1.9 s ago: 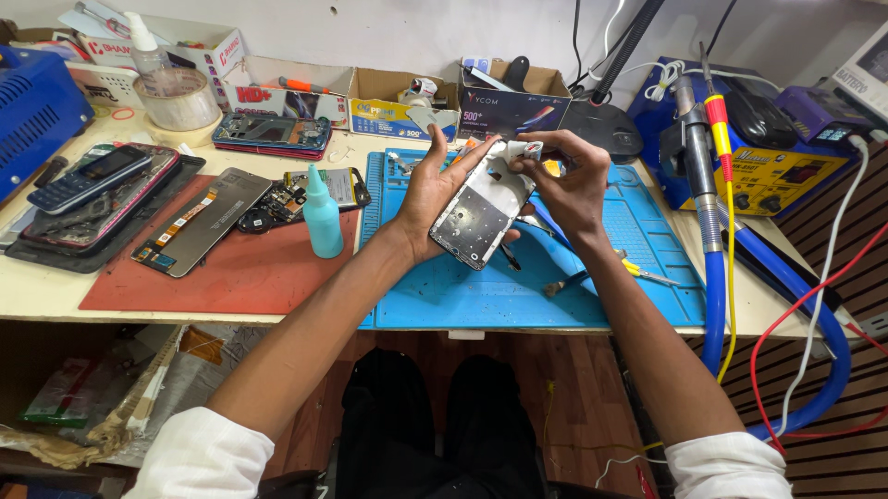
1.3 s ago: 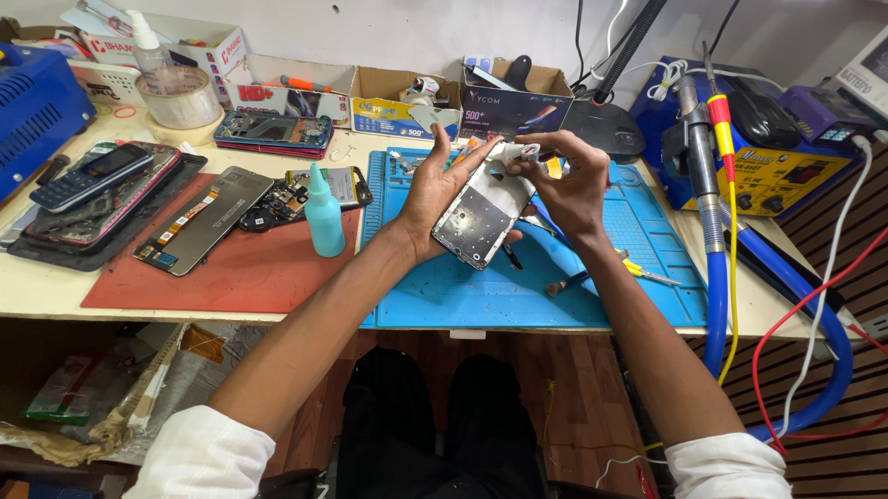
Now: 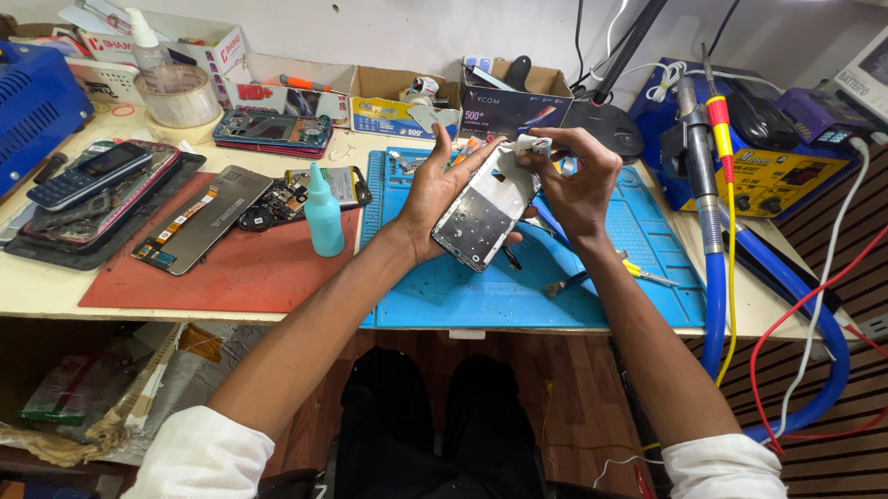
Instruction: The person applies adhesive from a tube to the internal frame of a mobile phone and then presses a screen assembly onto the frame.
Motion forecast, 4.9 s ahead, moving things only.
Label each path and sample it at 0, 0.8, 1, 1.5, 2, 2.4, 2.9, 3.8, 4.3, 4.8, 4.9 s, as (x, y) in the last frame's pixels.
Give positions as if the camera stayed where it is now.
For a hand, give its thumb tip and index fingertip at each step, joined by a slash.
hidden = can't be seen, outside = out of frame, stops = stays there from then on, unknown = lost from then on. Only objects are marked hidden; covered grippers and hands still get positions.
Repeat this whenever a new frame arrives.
silver and black phone frame: (486, 208) (487, 207) (487, 205) (488, 205) (466, 201) (490, 198) (507, 208) stops
white adhesive tube: (530, 146) (536, 143) (539, 141) (539, 141) (542, 136) (536, 138) (514, 152) (500, 162) stops
left hand: (432, 124)/(510, 138) (433, 125)/(508, 138) (433, 124)/(509, 137) (430, 123)/(507, 135) (434, 133)/(482, 139) (471, 160)/(476, 122) (443, 137)/(489, 135) (423, 129)/(492, 141) stops
right hand: (522, 149)/(534, 129) (526, 149)/(538, 129) (533, 146)/(543, 126) (534, 146)/(543, 127) (534, 142)/(539, 128) (531, 146)/(535, 129) (507, 159)/(514, 140) (491, 173)/(502, 152) (496, 172)/(505, 150) stops

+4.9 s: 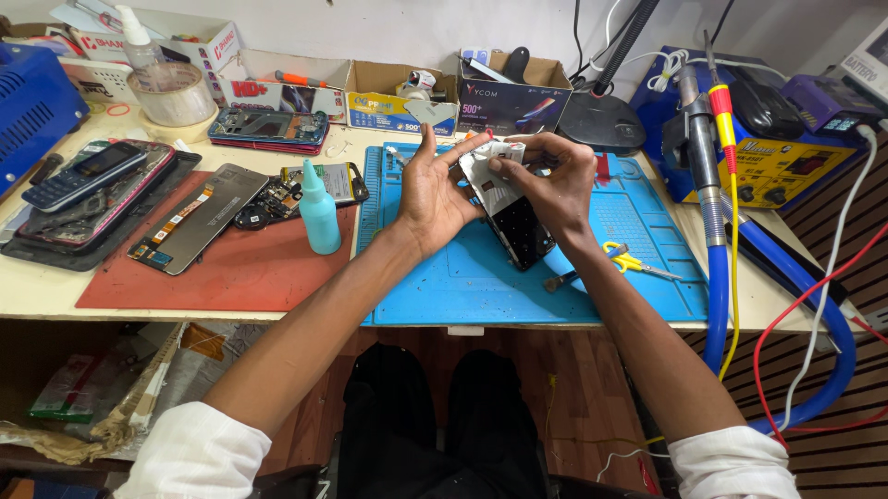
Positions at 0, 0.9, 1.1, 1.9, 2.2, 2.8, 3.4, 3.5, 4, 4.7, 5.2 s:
silver and black phone frame: (505, 204) (507, 206) (506, 205) (507, 205) (507, 205) (507, 206) (507, 204) (506, 205) (493, 186) (507, 188) (487, 158)
white adhesive tube: (504, 151) (508, 149) (514, 146) (520, 145) (524, 143) (525, 143) (528, 143) (529, 144) (535, 140) (561, 134) (522, 136)
left hand: (418, 123)/(490, 134) (420, 123)/(490, 134) (420, 124)/(490, 135) (421, 123)/(491, 135) (420, 123)/(490, 135) (420, 123)/(490, 136) (420, 124)/(490, 136) (421, 124)/(489, 136) (410, 128)/(447, 132) (451, 130)/(485, 143) (420, 127)/(474, 121)
right hand: (496, 163)/(507, 144) (499, 159)/(512, 142) (504, 156)/(519, 138) (510, 151)/(524, 138) (513, 149)/(527, 135) (515, 148)/(528, 137) (516, 147)/(532, 137) (516, 146)/(533, 136) (537, 141)/(529, 143) (572, 128)/(561, 131) (513, 147)/(523, 120)

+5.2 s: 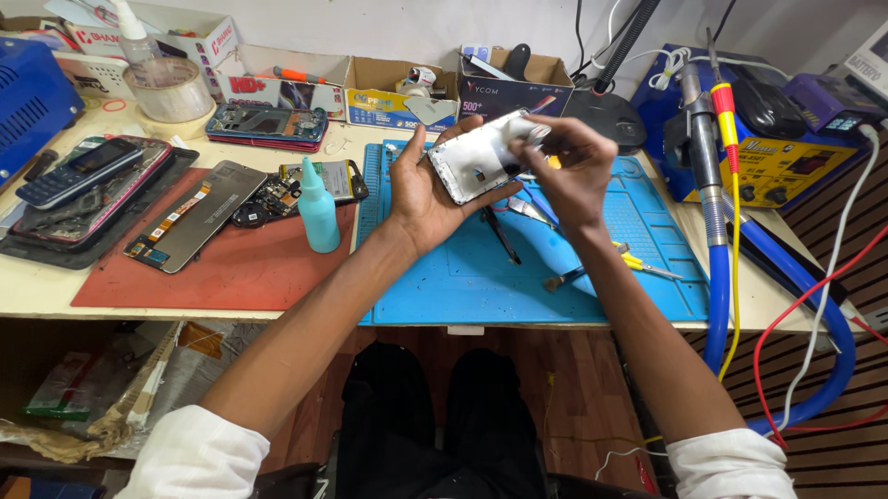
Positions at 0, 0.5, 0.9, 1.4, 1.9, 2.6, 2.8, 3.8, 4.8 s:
white adhesive tube: (524, 134) (484, 157) (485, 158) (483, 158) (489, 158) (490, 155) (493, 154) (503, 150) (509, 146)
right hand: (515, 146)/(525, 118) (476, 174)/(486, 142) (473, 176)/(484, 147) (474, 175)/(487, 147) (479, 170)/(491, 143) (482, 169)/(495, 142) (482, 167)/(496, 142) (491, 160)/(504, 140) (498, 157)/(512, 137)

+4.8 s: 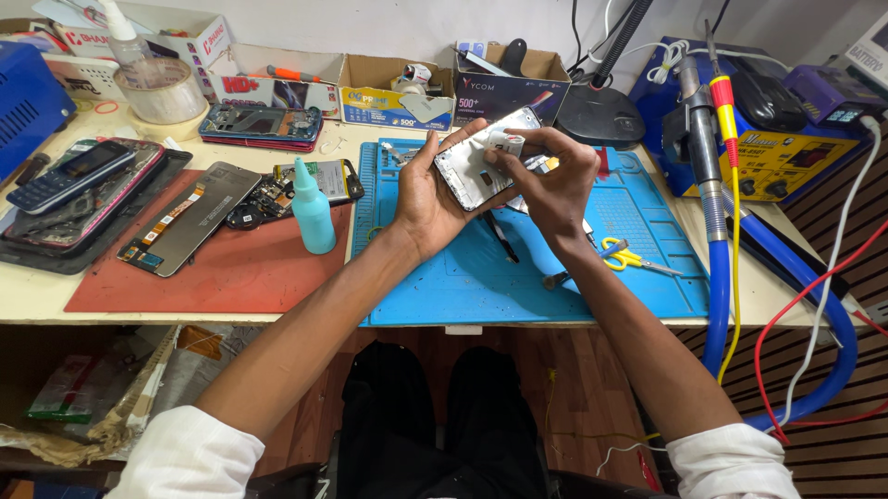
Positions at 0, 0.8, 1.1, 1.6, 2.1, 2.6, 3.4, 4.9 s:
white adhesive tube: (504, 143) (514, 141) (516, 139) (516, 139) (523, 133) (530, 132) (536, 129) (553, 126)
right hand: (493, 154)/(506, 133) (504, 147)/(517, 130) (507, 146)/(519, 131) (507, 146)/(520, 129) (513, 139)/(527, 127) (519, 135)/(534, 124) (523, 134)/(539, 122) (539, 129)/(553, 119)

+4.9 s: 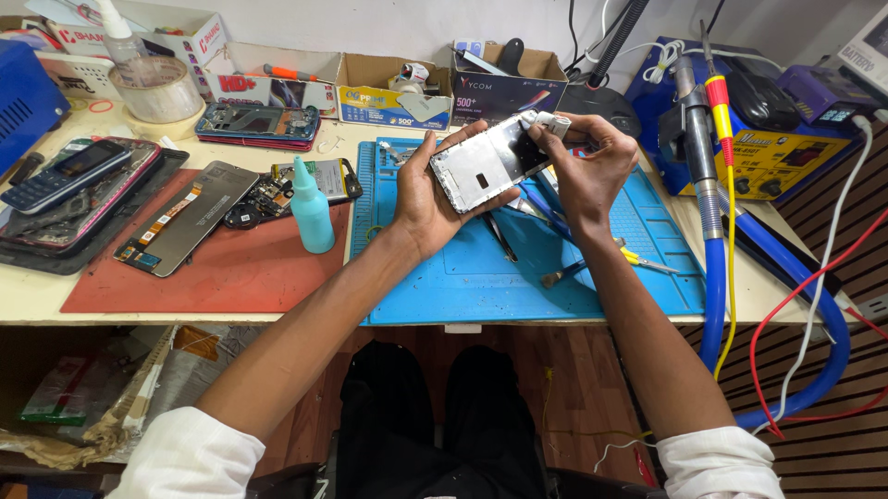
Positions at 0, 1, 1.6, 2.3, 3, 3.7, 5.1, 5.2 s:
silver and black phone frame: (493, 162) (495, 163) (496, 164) (497, 164) (498, 164) (470, 187) (484, 183) (484, 184)
white adhesive tube: (551, 125) (564, 123) (569, 123) (570, 123) (574, 123) (545, 118) (495, 140) (492, 142)
left hand: (429, 129)/(483, 121) (429, 129)/(486, 123) (430, 129)/(487, 125) (432, 128)/(488, 125) (431, 129)/(487, 123) (430, 131)/(490, 144) (431, 131)/(457, 108) (432, 132)/(460, 109)
right hand: (537, 128)/(552, 118) (547, 123)/(562, 120) (555, 122)/(568, 122) (554, 123)/(569, 125) (556, 119)/(574, 123) (536, 130)/(546, 114) (487, 153)/(496, 136) (483, 154)/(491, 135)

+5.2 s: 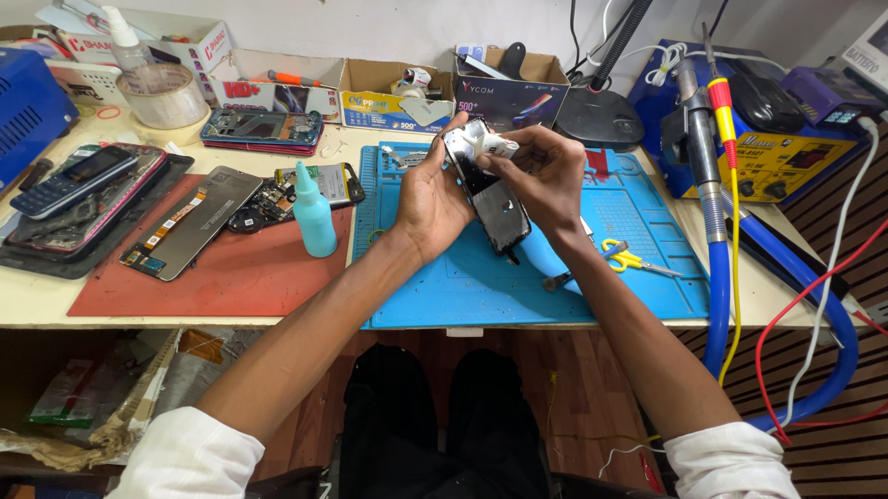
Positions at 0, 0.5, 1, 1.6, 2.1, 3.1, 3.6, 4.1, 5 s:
silver and black phone frame: (486, 189) (486, 192) (488, 192) (491, 194) (491, 193) (493, 195) (494, 195) (472, 196) (460, 182)
white adhesive tube: (494, 147) (480, 152) (482, 152) (483, 152) (484, 150) (487, 149) (492, 145) (538, 122) (524, 168)
left hand: (434, 136)/(462, 114) (436, 138)/(471, 114) (437, 137)/(473, 115) (440, 139)/(474, 115) (440, 139)/(474, 116) (441, 139)/(475, 116) (442, 138)/(474, 115) (424, 129)/(469, 114) (416, 119)/(481, 134)
right hand: (485, 158)/(493, 140) (468, 167)/(485, 148) (473, 163)/(487, 146) (472, 163)/(488, 148) (474, 162)/(492, 146) (475, 161)/(494, 149) (480, 157)/(500, 148) (550, 128)/(561, 106) (522, 178)/(540, 163)

